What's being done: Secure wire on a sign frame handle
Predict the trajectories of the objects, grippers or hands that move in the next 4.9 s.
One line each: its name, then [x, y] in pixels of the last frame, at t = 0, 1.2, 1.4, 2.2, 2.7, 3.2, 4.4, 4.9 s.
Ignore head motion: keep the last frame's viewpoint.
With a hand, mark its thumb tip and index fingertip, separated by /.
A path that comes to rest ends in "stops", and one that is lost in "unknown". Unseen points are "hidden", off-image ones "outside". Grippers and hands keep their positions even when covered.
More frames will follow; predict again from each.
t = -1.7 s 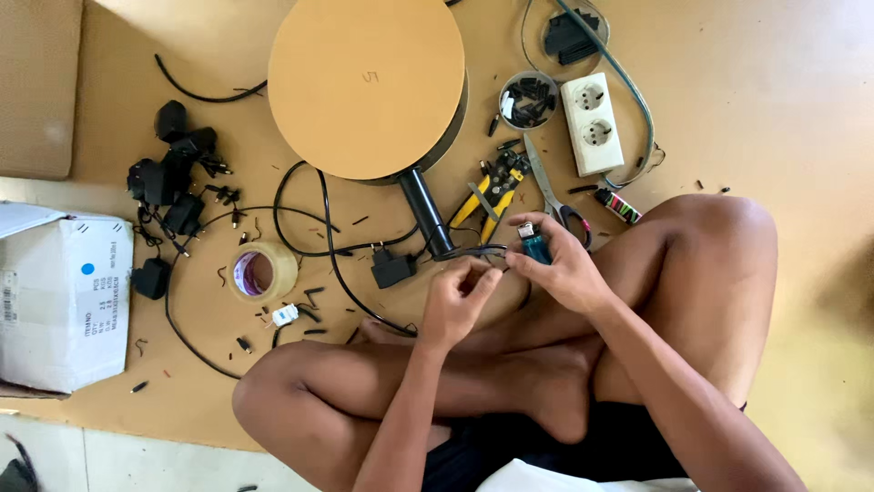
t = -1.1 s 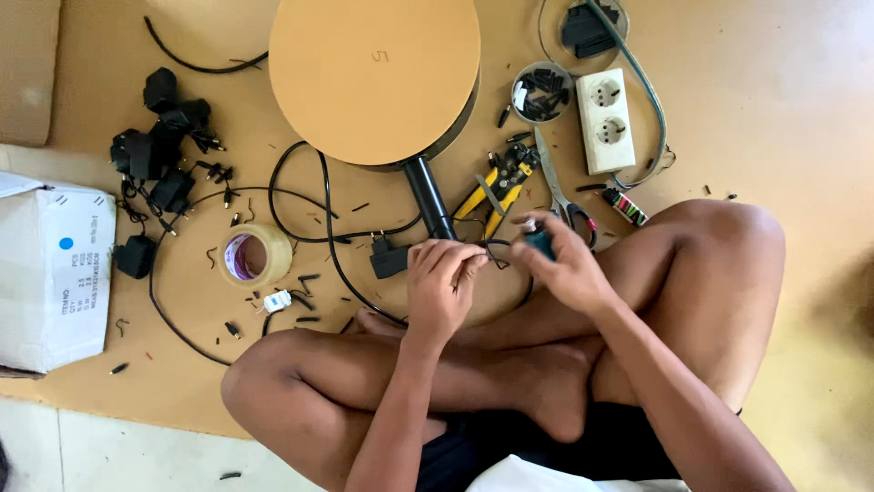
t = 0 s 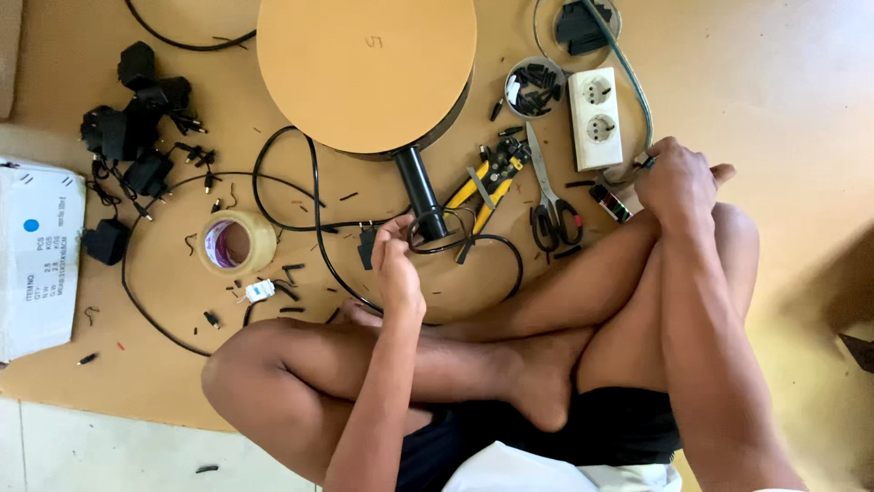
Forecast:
blue lighter: [646, 164] [655, 181] stops
long black cable: [322, 250] [327, 258] [330, 257] [346, 248] [330, 219] [313, 226] [328, 253] [428, 212]
black power adapter: [369, 246] [369, 246] [369, 246] [410, 256] stops
left hand: [404, 246]/[409, 222] [469, 283]/[480, 276] [418, 245]/[432, 232] [397, 259]/[387, 243] [395, 243]/[380, 231] [372, 237]/[354, 220] [379, 290]/[386, 299] [521, 414]/[528, 403]
right hand: [656, 182]/[652, 155] [492, 254]/[480, 267] [522, 219]/[515, 248] [554, 186]/[550, 172] [533, 183]/[522, 163] [583, 194]/[573, 169] [512, 350]/[577, 312] [463, 222]/[437, 214]

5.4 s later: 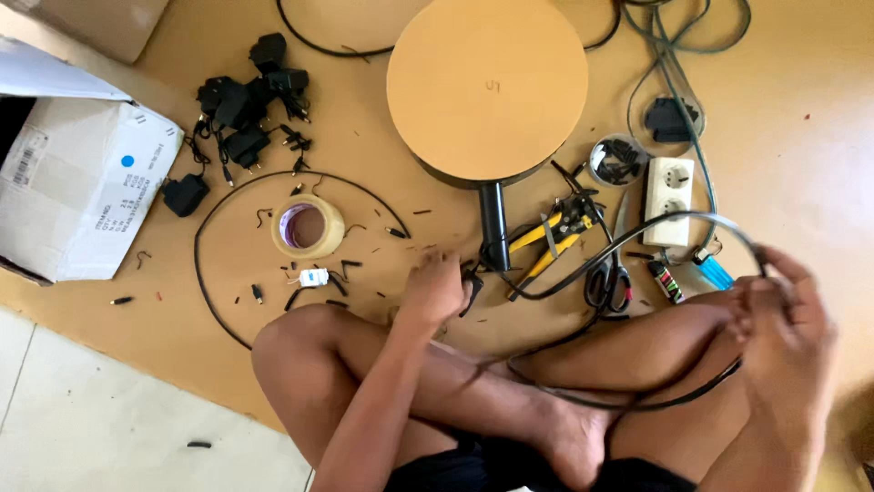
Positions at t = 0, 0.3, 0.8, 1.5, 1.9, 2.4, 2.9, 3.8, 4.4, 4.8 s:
long black cable: [731, 230] [649, 247] [620, 265] [653, 253] [616, 255] [569, 253] [550, 252] [633, 225] [631, 237] [623, 231]
black power adapter: [470, 288] [466, 285] [473, 295] [538, 312] [532, 317] [533, 314] [541, 320] stops
left hand: [464, 280]/[457, 262] [472, 280]/[455, 260] [474, 294]/[465, 284] [541, 323]/[530, 286] [534, 325]/[529, 296] [546, 319]/[544, 291] [555, 332]/[534, 325] [464, 243]/[449, 262] [472, 208]/[485, 185] [495, 217]/[509, 196]
right hand: [756, 276]/[757, 249] [665, 285]/[658, 267] [610, 296]/[599, 280] [655, 285]/[649, 260] [605, 283]/[618, 276] [559, 272]/[567, 260] [550, 269]/[559, 269] [659, 270]/[652, 253] [612, 269]/[644, 223] [516, 227]/[508, 193]

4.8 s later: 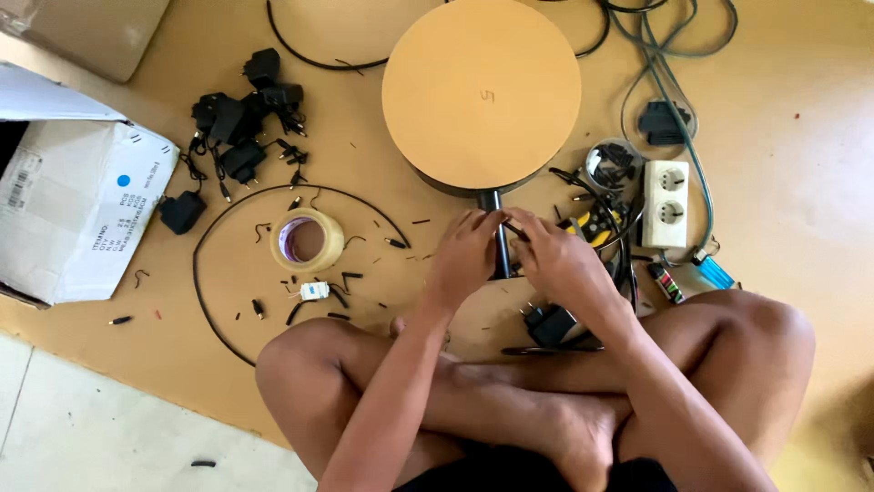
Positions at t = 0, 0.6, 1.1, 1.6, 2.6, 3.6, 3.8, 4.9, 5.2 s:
long black cable: [624, 246] [626, 254] [619, 272] [610, 279] [615, 284] [615, 278] stops
round sign frame with black handle: [481, 100] [481, 100] [484, 103] [459, 121] [458, 122] [455, 119] [456, 121] [456, 113] [455, 113]
left hand: [495, 233]/[509, 212] [488, 219]/[480, 216] [484, 202]/[485, 226] [469, 234]/[485, 243] [472, 227]/[488, 240] [458, 225]/[469, 238] [458, 222]/[466, 239] [461, 210]/[478, 228] [459, 210]/[478, 227]
right hand: [517, 245]/[508, 211] [535, 228]/[526, 219] [536, 239]/[530, 241] [526, 252]/[520, 254] [533, 259]/[528, 263] [531, 255]/[512, 223] [531, 256]/[512, 224] [519, 262]/[507, 223] [518, 262]/[505, 223]

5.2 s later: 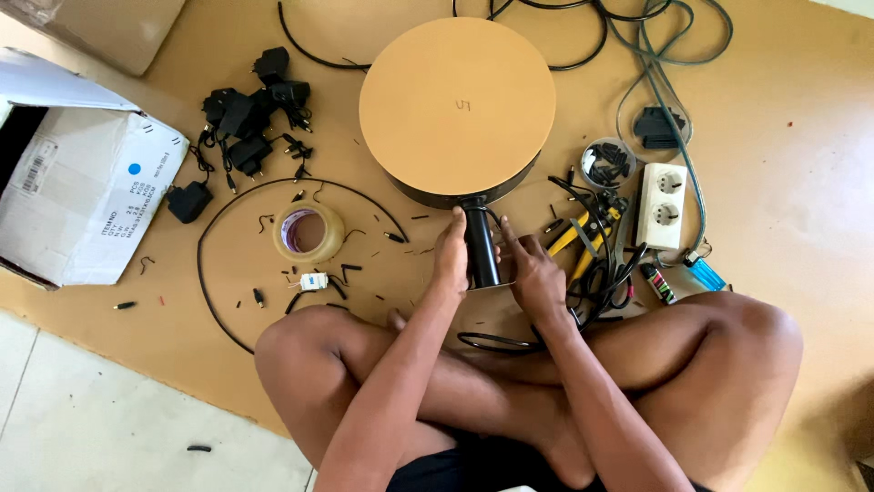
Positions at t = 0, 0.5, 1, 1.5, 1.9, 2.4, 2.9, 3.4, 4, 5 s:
long black cable: [606, 273] [609, 274] [608, 274] [603, 272] [603, 276] [598, 283] [587, 289] [587, 284] [594, 289] [602, 285]
left hand: [459, 206]/[477, 223] [475, 203]/[477, 226] [460, 212]/[483, 226] [466, 209]/[486, 227] [464, 202]/[486, 225] [469, 202]/[486, 223] [472, 206]/[483, 222] [482, 208]/[492, 220] [478, 217]/[483, 228] [456, 284]/[460, 213]
right hand: [516, 258]/[504, 220] [518, 259]/[504, 220] [516, 260]/[503, 222] [512, 272]/[497, 235] [516, 291]/[500, 262] [503, 297]/[492, 276] [485, 328]/[482, 302] [473, 330]/[467, 318] [482, 289]/[490, 286] [480, 295]/[488, 281]

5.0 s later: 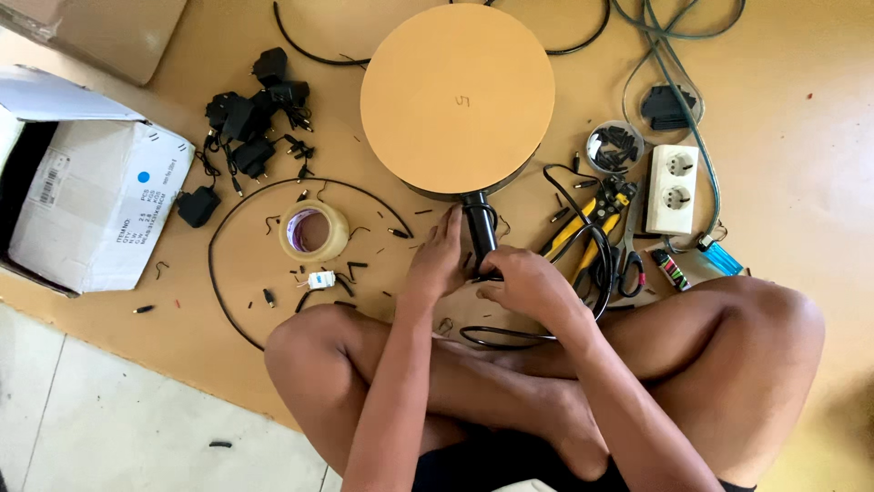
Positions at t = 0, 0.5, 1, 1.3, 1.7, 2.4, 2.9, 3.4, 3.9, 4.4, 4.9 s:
long black cable: [604, 271] [608, 270] [609, 264] [593, 260] [596, 261] [601, 260] [609, 260] stops
left hand: [457, 275]/[458, 204] [467, 264]/[463, 202] [462, 236]/[463, 206] [454, 224]/[462, 203] [462, 225]/[463, 206] [462, 216]/[476, 219] [463, 220]/[471, 220] [470, 206]/[468, 207] [463, 207]/[458, 204] [457, 223]/[459, 203] [458, 217]/[459, 203]
right hand: [480, 286]/[488, 272] [483, 260]/[492, 256] [485, 246]/[491, 239] [472, 238]/[474, 222] [472, 219]/[474, 213] [485, 206]/[488, 208] [491, 217]/[493, 214] [485, 221]/[485, 210] [480, 212]/[493, 211] [488, 195]/[499, 205] [495, 202]/[501, 209]

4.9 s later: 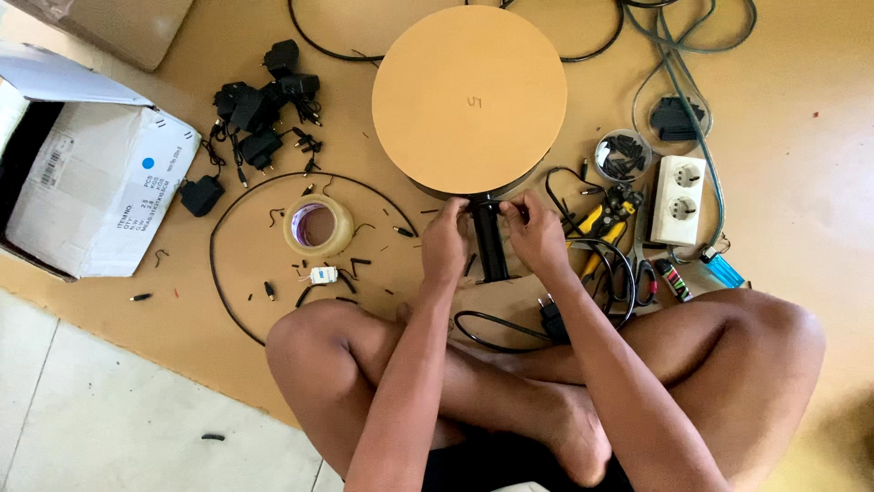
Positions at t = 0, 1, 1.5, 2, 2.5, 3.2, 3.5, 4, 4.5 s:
left hand: [467, 217]/[468, 203] [476, 218]/[482, 220] [474, 204]/[485, 206] [467, 202]/[473, 210] [472, 196]/[481, 205] [469, 200]/[481, 209] [471, 194]/[485, 204] [473, 186]/[491, 202] [480, 185]/[490, 204]
right hand: [505, 204]/[510, 211] [492, 210]/[501, 212] [491, 204]/[499, 209] [498, 202]/[501, 209] [488, 204]/[495, 203] [482, 201]/[494, 201] [485, 198]/[495, 201] stops

